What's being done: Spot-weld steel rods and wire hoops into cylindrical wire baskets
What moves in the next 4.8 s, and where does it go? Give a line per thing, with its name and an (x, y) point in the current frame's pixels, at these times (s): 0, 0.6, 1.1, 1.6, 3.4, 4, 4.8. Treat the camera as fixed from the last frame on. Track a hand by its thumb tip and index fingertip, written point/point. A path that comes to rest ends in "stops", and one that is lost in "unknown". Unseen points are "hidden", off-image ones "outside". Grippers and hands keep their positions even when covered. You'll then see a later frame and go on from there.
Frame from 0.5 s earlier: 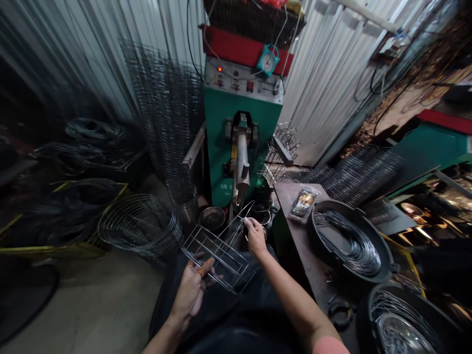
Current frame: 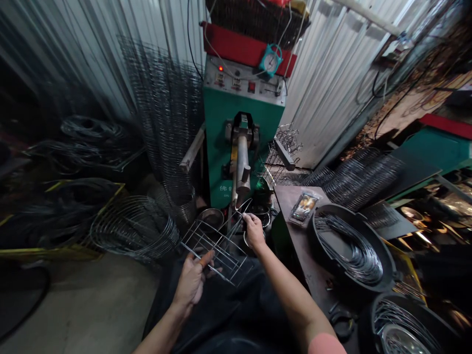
cylindrical wire basket: (215, 251) (214, 249) (212, 247) (217, 254) (207, 268) (209, 265) (211, 251)
small bent wire piece: hidden hidden hidden hidden hidden (245, 230) (240, 212)
left hand: (210, 259)/(202, 250) (215, 248)/(205, 245) (214, 251)/(202, 248) (208, 251)/(204, 247) (201, 283)/(196, 276) (204, 283)/(198, 273) (204, 263)/(199, 256)
right hand: (243, 214)/(243, 220) (244, 216)/(243, 222) (240, 242)/(237, 243) (248, 258)/(242, 262) (373, 307)/(373, 313) (248, 230)/(246, 238) (243, 214)/(243, 221)

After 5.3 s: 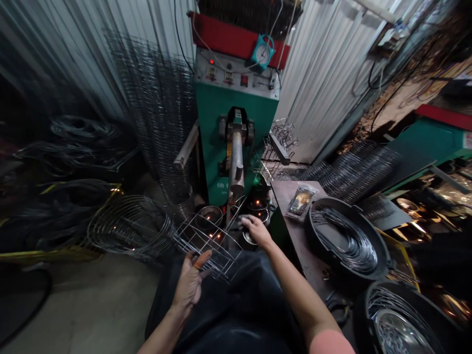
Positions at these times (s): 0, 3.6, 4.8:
cylindrical wire basket: (131, 225) (131, 225) (215, 262)
left hand: (205, 259)/(195, 251) (107, 284)/(96, 273) (182, 232)/(183, 229)
right hand: (240, 221)/(238, 224) (262, 261)/(261, 257) (262, 272)/(253, 269)

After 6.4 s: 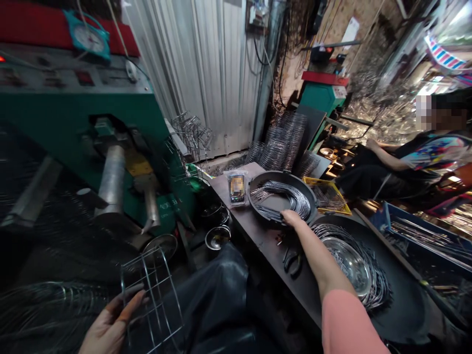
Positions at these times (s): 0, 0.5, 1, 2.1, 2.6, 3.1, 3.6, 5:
cylindrical wire basket: (151, 300) (151, 301) (149, 305) (149, 307) (146, 312) (135, 279) (142, 269) (144, 262)
U-shaped steel handle rod: hidden hidden hidden (278, 190) (265, 247) (168, 236) (166, 232) (171, 225)
left hand: (144, 294)/(140, 290) (139, 302)/(137, 293) (131, 305)/(131, 296) (127, 317)/(125, 303) (122, 305)/(124, 301) (105, 269)/(107, 268) (115, 257)/(118, 256) (118, 247)/(119, 249)
right hand: (283, 220)/(281, 217) (286, 220)/(284, 216) (288, 215)/(285, 213) (290, 182)/(289, 183) (249, 198)/(251, 198) (185, 223)/(185, 224) (177, 220)/(177, 222) (177, 215)/(177, 218)

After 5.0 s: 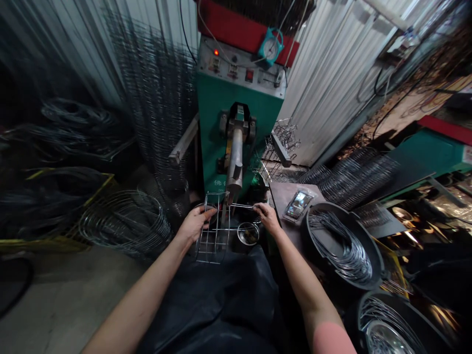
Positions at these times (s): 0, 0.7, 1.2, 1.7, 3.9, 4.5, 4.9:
cylindrical wire basket: (214, 228) (214, 228) (216, 224) (214, 224) (220, 286) (218, 285) (222, 283)
U-shaped steel handle rod: (246, 212) (253, 215) (250, 214) (244, 212) (274, 229) (240, 239) (244, 240)
left hand: (218, 211)/(214, 212) (218, 211)/(213, 210) (219, 211)/(215, 210) (218, 209)/(215, 210) (187, 282)/(191, 240) (201, 345)/(208, 304) (205, 338)/(211, 296)
right hand: (254, 207)/(251, 208) (278, 221)/(276, 215) (252, 225)/(249, 223) (249, 212)/(246, 211) (243, 272)/(231, 274) (255, 228)/(247, 234) (259, 218)/(243, 231)

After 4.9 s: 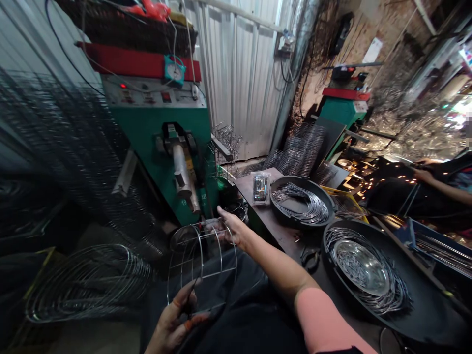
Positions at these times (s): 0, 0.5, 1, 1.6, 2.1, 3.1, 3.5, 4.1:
cylindrical wire basket: (201, 267) (180, 263) (186, 255) (188, 242) (188, 234) (189, 233) (184, 230) (188, 227)
U-shaped steel handle rod: (209, 228) (224, 231) (213, 233) (206, 221) (205, 214) (210, 209) (205, 208) (205, 205)
left hand: (201, 312)/(197, 282) (178, 275)/(170, 259) (184, 253)/(176, 245) (184, 228)/(180, 229) (183, 220)/(179, 223) (182, 218)/(177, 223) (179, 216)/(174, 220) (180, 211)/(175, 215)
right hand: (217, 206)/(207, 221) (258, 219)/(255, 212) (218, 228)/(216, 226) (204, 215)/(207, 216) (201, 208)/(205, 210) (210, 207)/(215, 209) (206, 205)/(211, 207) (206, 201)/(211, 204)

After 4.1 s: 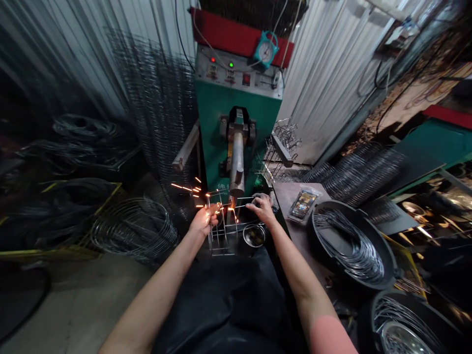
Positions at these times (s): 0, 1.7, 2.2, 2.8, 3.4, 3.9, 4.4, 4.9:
cylindrical wire basket: (223, 223) (197, 269) (216, 328) (217, 351) (216, 347) (217, 346) (218, 345) (223, 319)
U-shaped steel handle rod: (244, 206) (246, 230) (224, 240) (242, 217) (231, 221) (230, 222) (230, 219) (233, 208)
left hand: (222, 205)/(215, 206) (168, 264)/(162, 249) (202, 263)/(208, 232) (227, 222)/(225, 215) (219, 225)/(218, 225) (219, 229)/(224, 222) unknown
right hand: (246, 203)/(251, 207) (272, 234)/(266, 230) (231, 244)/(233, 233) (253, 217)/(251, 215) (246, 224)/(243, 222) (243, 226)/(239, 222) (244, 226)/(238, 221) (245, 212)/(240, 209)

